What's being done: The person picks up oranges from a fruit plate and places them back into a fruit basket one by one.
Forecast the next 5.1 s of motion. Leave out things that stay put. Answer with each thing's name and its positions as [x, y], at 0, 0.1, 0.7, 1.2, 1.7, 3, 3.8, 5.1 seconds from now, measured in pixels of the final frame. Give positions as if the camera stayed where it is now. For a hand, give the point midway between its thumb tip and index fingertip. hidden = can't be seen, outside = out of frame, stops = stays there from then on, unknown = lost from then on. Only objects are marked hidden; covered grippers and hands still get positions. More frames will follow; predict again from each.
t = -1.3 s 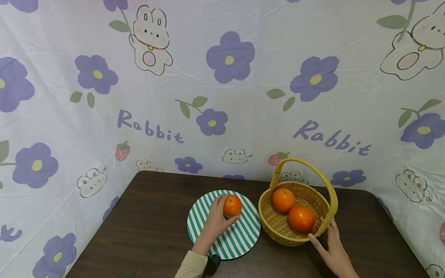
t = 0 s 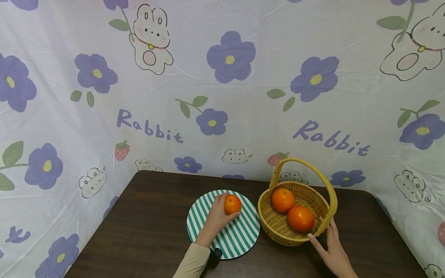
orange: [232, 205] [231, 205] [232, 206] [235, 205] [239, 204] [253, 203] [265, 206] [277, 214]
left hand: [236, 196] [237, 196] [237, 197] [240, 196] [244, 195] [258, 194] [270, 198] [279, 204]

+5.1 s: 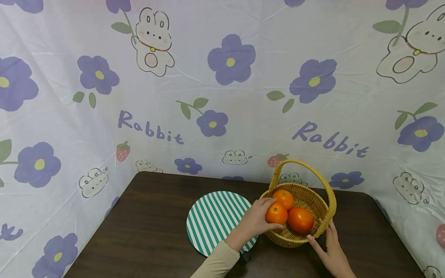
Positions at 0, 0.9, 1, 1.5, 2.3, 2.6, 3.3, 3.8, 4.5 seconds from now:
left hand: [278, 205] [279, 208] [279, 208] [279, 210] [279, 210] [279, 210] [275, 206] [271, 210] [268, 216]

